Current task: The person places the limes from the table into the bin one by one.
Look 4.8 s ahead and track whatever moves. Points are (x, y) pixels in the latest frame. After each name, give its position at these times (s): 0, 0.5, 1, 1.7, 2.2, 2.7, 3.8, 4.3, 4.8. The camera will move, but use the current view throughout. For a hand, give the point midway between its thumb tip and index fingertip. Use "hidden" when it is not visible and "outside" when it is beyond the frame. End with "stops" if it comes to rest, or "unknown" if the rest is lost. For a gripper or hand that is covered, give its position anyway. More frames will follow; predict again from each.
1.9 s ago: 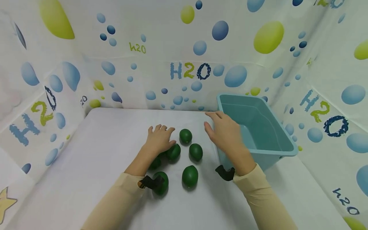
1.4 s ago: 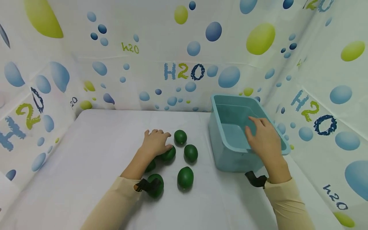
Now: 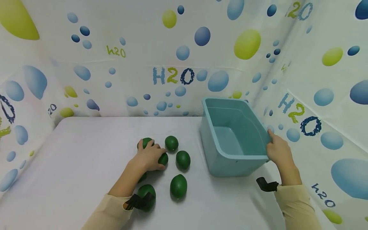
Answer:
green lime: (163, 160) (163, 160) (163, 160) (163, 161) (163, 161) (164, 160) (166, 156) (168, 148) (177, 142)
light blue plastic bin: (236, 136) (236, 136) (235, 136) (235, 135) (232, 135) (231, 134) stops
left hand: (161, 159) (163, 161) (163, 162) (162, 163) (162, 163) (163, 161) (164, 156) (167, 151) (177, 145)
right hand: (266, 134) (267, 135) (267, 135) (267, 136) (263, 135) (261, 132) (259, 130) stops

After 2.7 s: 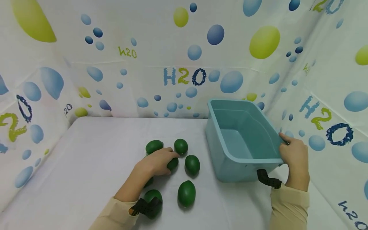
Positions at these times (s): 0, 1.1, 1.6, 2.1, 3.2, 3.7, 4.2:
green lime: (172, 164) (175, 159) (176, 153) (188, 146) (208, 138) (210, 133) (215, 133)
light blue plastic bin: (244, 139) (242, 137) (243, 137) (242, 136) (236, 138) stops
left hand: (171, 164) (173, 160) (176, 155) (185, 150) (205, 141) (206, 136) (207, 137)
right hand: (279, 139) (277, 136) (277, 136) (276, 135) (268, 133) stops

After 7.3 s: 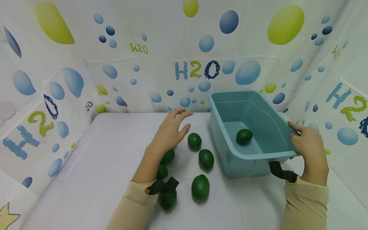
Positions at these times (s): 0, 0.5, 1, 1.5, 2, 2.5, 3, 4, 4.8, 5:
green lime: (169, 141) (169, 141) (172, 141) (171, 140) (171, 138) (175, 124) (193, 120) (214, 125) (222, 131) (225, 131)
left hand: (187, 120) (173, 127) (174, 139) (171, 140) (171, 136) (175, 123) (194, 120) (209, 128) (217, 135) (220, 135)

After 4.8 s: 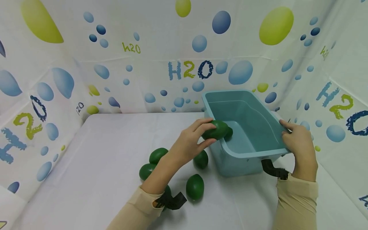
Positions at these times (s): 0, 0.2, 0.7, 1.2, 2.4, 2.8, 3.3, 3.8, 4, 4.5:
green lime: (215, 130) (217, 130) (218, 129) (221, 128) (233, 149) stops
left hand: (211, 134) (214, 134) (212, 132) (213, 131) (210, 138) (205, 134) (190, 129) (190, 137) (190, 139) (189, 143)

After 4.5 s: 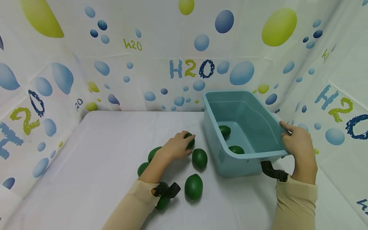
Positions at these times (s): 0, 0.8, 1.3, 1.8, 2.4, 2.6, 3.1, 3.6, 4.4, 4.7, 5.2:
green lime: (189, 140) (186, 141) (186, 142) (185, 145) (185, 142) (185, 138) (189, 126) (192, 120) (204, 119) (208, 121) (211, 125)
left hand: (189, 142) (185, 144) (184, 144) (184, 147) (184, 143) (185, 139) (188, 127) (189, 121) (202, 121) (204, 125) (208, 128)

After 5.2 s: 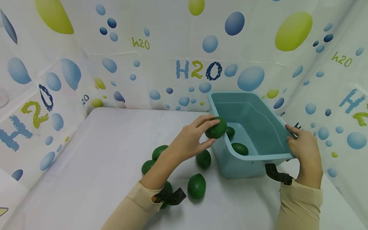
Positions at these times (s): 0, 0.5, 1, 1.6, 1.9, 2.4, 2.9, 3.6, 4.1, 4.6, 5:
green lime: (216, 128) (220, 127) (223, 128) (226, 130) (229, 130) (231, 131) (234, 131) stops
left hand: (212, 131) (215, 132) (218, 134) (218, 137) (220, 138) (221, 139) (223, 142) (219, 141) (204, 133) (204, 160) (204, 165)

